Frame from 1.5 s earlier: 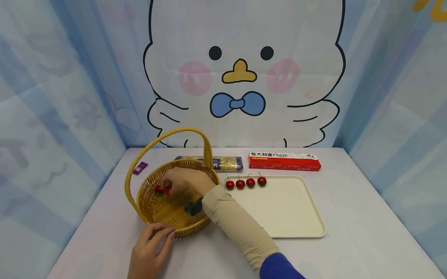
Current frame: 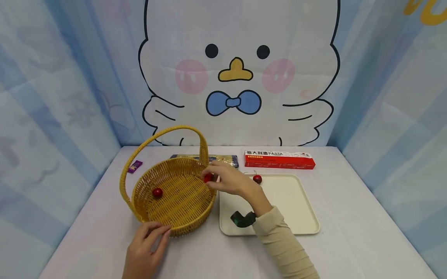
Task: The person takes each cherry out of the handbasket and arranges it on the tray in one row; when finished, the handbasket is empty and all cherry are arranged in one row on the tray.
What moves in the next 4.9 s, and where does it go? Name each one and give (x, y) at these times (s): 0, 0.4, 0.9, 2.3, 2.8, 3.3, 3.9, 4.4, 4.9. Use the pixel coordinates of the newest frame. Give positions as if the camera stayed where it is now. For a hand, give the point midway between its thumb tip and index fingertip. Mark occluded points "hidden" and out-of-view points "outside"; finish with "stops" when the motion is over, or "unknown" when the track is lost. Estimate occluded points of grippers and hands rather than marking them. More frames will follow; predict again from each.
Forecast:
red cherry: (208, 178) (226, 181) (245, 177) (269, 180) stops
right hand: (206, 181) (223, 184) (244, 178) (268, 179) (268, 175) (249, 163) (212, 161) (187, 165) (172, 170)

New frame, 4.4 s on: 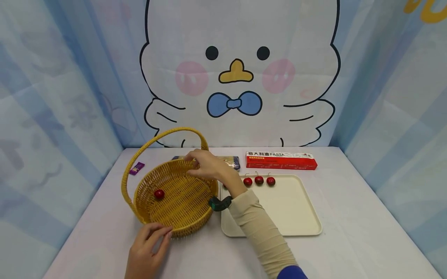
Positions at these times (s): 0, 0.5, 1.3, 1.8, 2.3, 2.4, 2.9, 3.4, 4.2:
red cherry: (159, 195) (159, 195) (159, 195) (162, 195) (174, 183) (178, 180) (202, 169) (225, 170) (267, 169)
right hand: (188, 167) (173, 172) (161, 193) (162, 198) (174, 184) (177, 182) (200, 171) (224, 172) (265, 170)

